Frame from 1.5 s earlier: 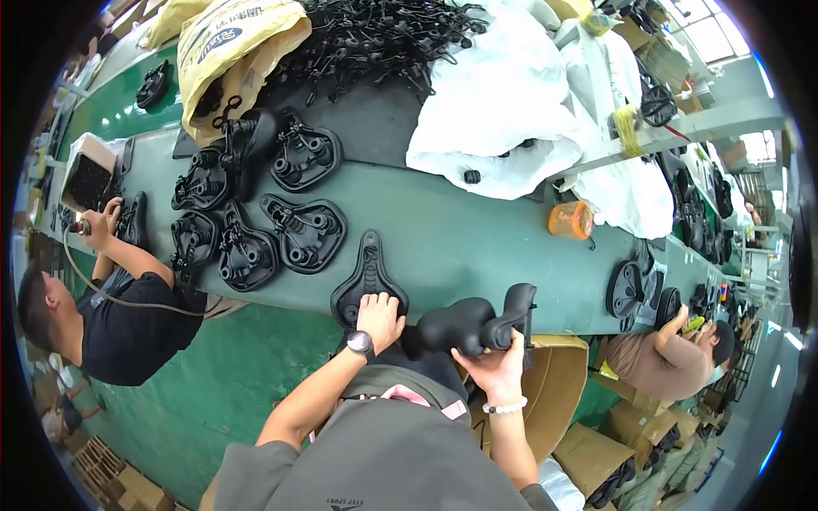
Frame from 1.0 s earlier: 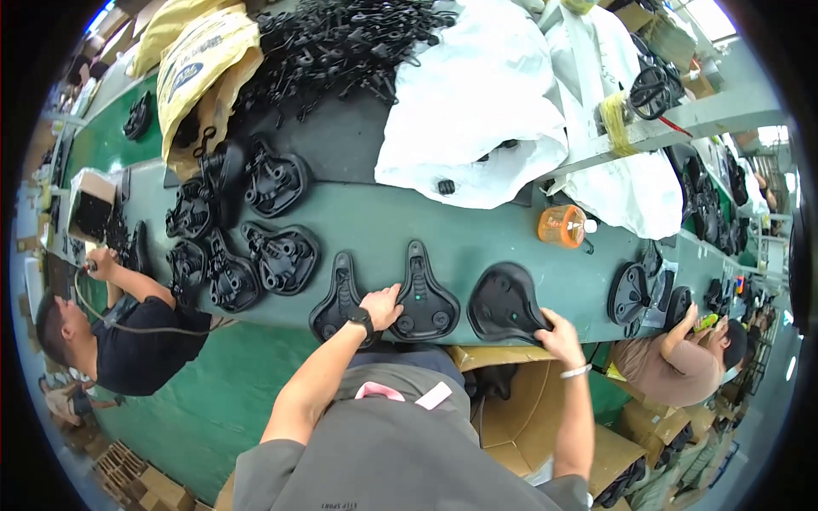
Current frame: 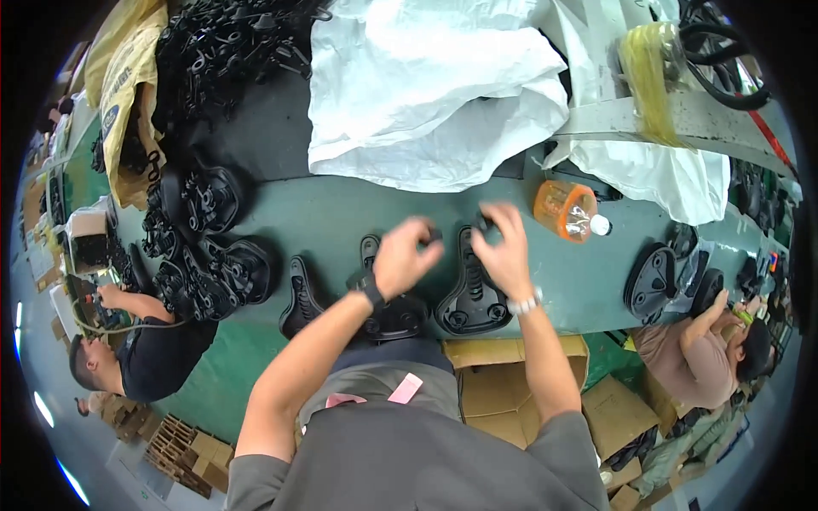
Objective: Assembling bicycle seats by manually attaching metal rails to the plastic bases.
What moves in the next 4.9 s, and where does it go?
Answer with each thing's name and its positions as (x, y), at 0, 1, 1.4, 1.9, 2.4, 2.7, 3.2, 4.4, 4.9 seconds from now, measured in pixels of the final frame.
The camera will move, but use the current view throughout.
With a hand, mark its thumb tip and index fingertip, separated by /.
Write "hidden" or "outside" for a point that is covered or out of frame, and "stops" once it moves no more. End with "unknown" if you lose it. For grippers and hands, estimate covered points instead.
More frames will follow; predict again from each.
black bicycle saddle: (302, 304) (302, 304) (302, 304) (302, 304) (302, 304) (302, 304) (302, 304) (322, 297) (301, 318)
black ribbed rubber bumper: hidden hidden hidden (363, 297) (359, 309) (357, 316) (353, 328) hidden hidden
black ribbed rubber bumper: hidden hidden hidden (387, 293) (389, 304) (390, 310) (392, 321) hidden hidden
left hand: (438, 247)/(429, 238) (428, 260)/(420, 248) (386, 234)/(381, 232) (362, 282)/(372, 283) (379, 338)/(375, 319) (380, 332)/(380, 311) (342, 223)/(360, 220) (315, 337)/(306, 332) (260, 320)/(256, 315)
right hand: (478, 232)/(487, 207) (463, 125)/(474, 108) (450, 109)/(458, 91) (388, 302)/(389, 277) (414, 331)/(404, 313) (396, 331)/(392, 316) (362, 229)/(367, 202) (338, 335)/(330, 324) (354, 61)/(389, 50)

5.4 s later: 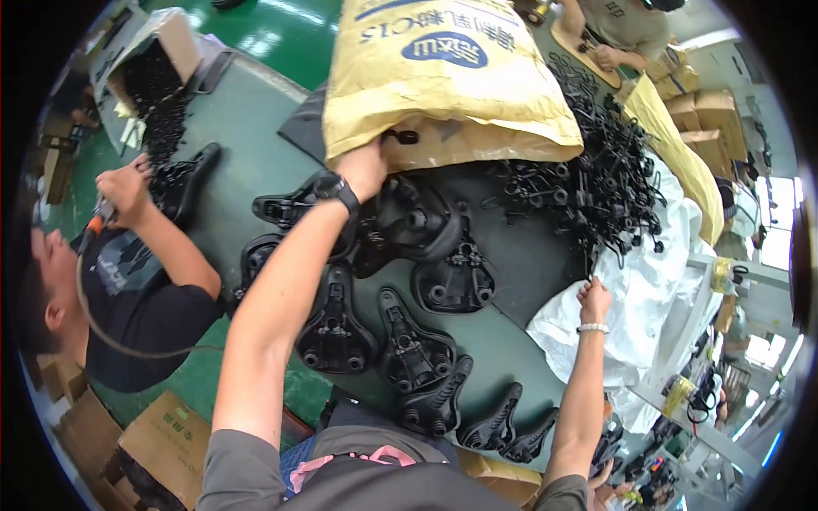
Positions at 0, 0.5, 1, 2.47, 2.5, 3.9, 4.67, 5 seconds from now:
black bicycle saddle: (437, 402) (437, 402) (437, 402) (442, 390) (441, 389) (445, 379) (448, 380) (447, 386)
black metal seat rail: (591, 259) (554, 339) (539, 333) (455, 395) (454, 394) stops
left hand: (382, 156)/(381, 133) (368, 195)/(374, 189) (377, 420)/(378, 399) (417, 422)/(428, 402) (417, 422)/(428, 401) (429, 406)/(425, 394) (432, 403)/(433, 376) (443, 401)/(433, 366)
right hand: (594, 274)/(591, 282) (586, 353)/(580, 356) (510, 331)/(513, 337) (446, 409)/(460, 403) (446, 408)/(462, 399) (442, 405)/(465, 388) (442, 403)/(466, 388) (451, 399)/(470, 385)

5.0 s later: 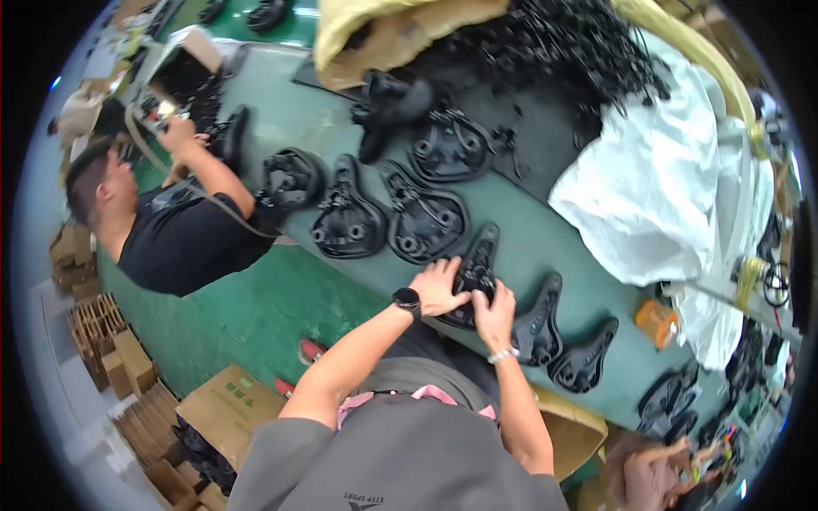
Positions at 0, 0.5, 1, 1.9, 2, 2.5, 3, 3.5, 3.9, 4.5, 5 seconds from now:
black bicycle saddle: (472, 278) (447, 254) (293, 124) (292, 113) stops
black bicycle saddle: (538, 326) (530, 331) (498, 307) stops
black metal seat rail: (474, 277) (441, 257) (283, 120) (286, 111) stops
black metal seat rail: (507, 142) (507, 142) (507, 142) (547, 168) (518, 169) (525, 192) (524, 319) (527, 344) (544, 326) (532, 321) (531, 305)
black plastic double-ring piece: hidden hidden hidden hidden hidden (382, 168) (481, 322) (489, 341) (481, 338) hidden hidden
left hand: (467, 294)/(454, 257) (431, 289)/(431, 246) (282, 120)/(282, 137) (373, 54)/(367, 49) (356, 56)/(355, 54) (366, 160)/(377, 181) (484, 336)/(487, 305) (496, 356)/(493, 316) (480, 352)/(488, 328) (470, 335)/(483, 315) (469, 330)/(481, 310)
right hand: (478, 293)/(501, 279) (537, 308)/(567, 305) (530, 224)/(550, 225) (544, 224)/(558, 217) (494, 226)/(513, 210) (519, 228)/(525, 228) (494, 328)/(494, 331) (502, 346)/(501, 349) (511, 343)/(517, 341) (510, 336)/(517, 337) (532, 308)/(533, 326)

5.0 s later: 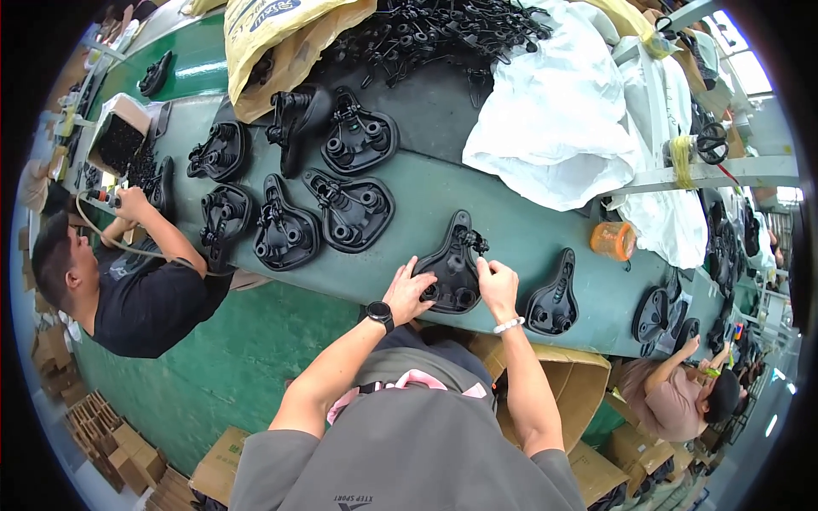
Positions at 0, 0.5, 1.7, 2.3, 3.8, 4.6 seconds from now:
black bicycle saddle: (451, 268) (455, 256) (214, 124) (218, 114) (162, 183) (162, 183)
black bicycle saddle: (552, 299) (552, 299) (518, 309) (492, 304) (441, 253) (441, 253)
black metal seat rail: (470, 248) (456, 259) (202, 128) (212, 112) (155, 183) (155, 183)
black metal seat rail: hidden hidden hidden hidden (482, 168) (519, 238)
left hand: (429, 302)/(433, 278) (450, 285)/(430, 252) (207, 139)/(205, 135) (210, 112)/(216, 123) (281, 87)/(280, 76) (426, 296)/(432, 269)
right hand: (479, 259)/(487, 277) (458, 278)/(478, 257) (524, 287)/(547, 294) (498, 287)/(522, 290) (495, 170)/(496, 156) (466, 283)/(465, 273)

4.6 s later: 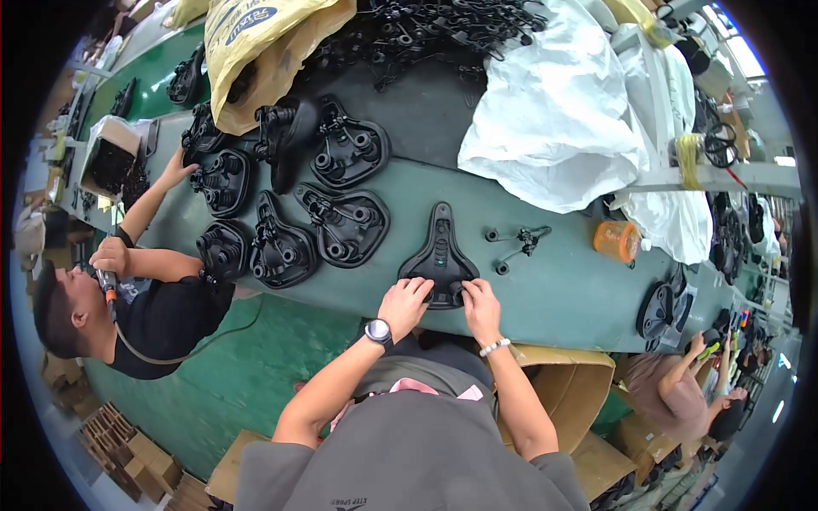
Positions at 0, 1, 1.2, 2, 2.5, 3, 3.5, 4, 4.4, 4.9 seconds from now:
black bicycle saddle: (438, 264) (437, 265) (433, 255) (442, 252) (409, 273) (253, 188) (240, 176) stops
black bicycle saddle: hidden hidden hidden hidden hidden hidden hidden (535, 349) (520, 318) (535, 363)
black bicycle saddle: hidden hidden hidden hidden hidden hidden hidden (509, 378) (482, 352) (509, 382)
black metal seat rail: (519, 244) (454, 256) (438, 259) (442, 245) (404, 272) (241, 187) hidden hidden hidden hidden
left hand: (425, 308)/(430, 281) (426, 305)/(428, 278) (426, 302)/(419, 266) (442, 269)/(416, 239) (397, 307)/(371, 268) (251, 197)/(238, 207) (353, 291)/(353, 285) (506, 374)/(516, 357) (504, 326)/(506, 308) (514, 372)/(516, 357)
right hand: (466, 293)/(465, 283) (474, 269)/(480, 287) (452, 270)/(467, 256) (452, 256)/(476, 239) (462, 295)/(474, 277) (407, 322)/(417, 314) (445, 359)/(447, 355) (474, 385)/(472, 386) (465, 342)/(470, 346) (480, 380)/(484, 381)

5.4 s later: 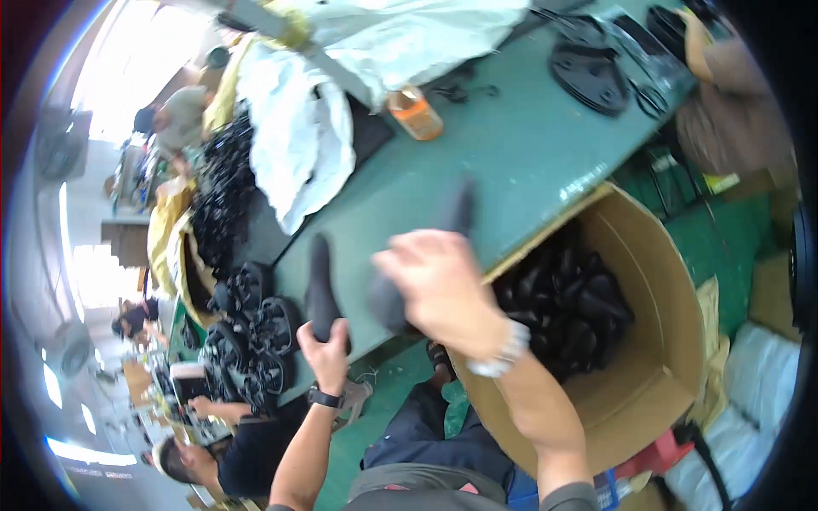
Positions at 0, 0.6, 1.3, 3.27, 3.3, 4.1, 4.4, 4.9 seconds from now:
black bicycle saddle: (226, 347) (226, 347) (226, 347) (244, 337) (244, 338) (267, 384) (272, 386) (250, 387)
black bicycle saddle: (322, 291) (319, 329) (319, 329) (319, 329) (319, 329) (322, 336) (339, 328) (322, 317)
black bicycle saddle: (422, 262) (372, 298) (374, 293) (391, 270) stops
black metal seat rail: hidden hidden hidden (251, 338) (250, 339) (270, 391) (272, 393) (248, 393)
left hand: (341, 322)/(321, 322) (349, 318)/(334, 310) (355, 317)/(340, 309) (254, 354)/(263, 353) (253, 353)/(261, 352) (273, 398)/(281, 393) (276, 397)/(285, 393) (259, 397)/(262, 400)
right hand: (413, 288)/(392, 261) (562, 362)/(576, 345) (571, 372)/(580, 358) (323, 297)/(326, 287) (324, 295)/(327, 285) (322, 304)/(331, 295) (335, 287)/(351, 259) (318, 276)/(333, 256)

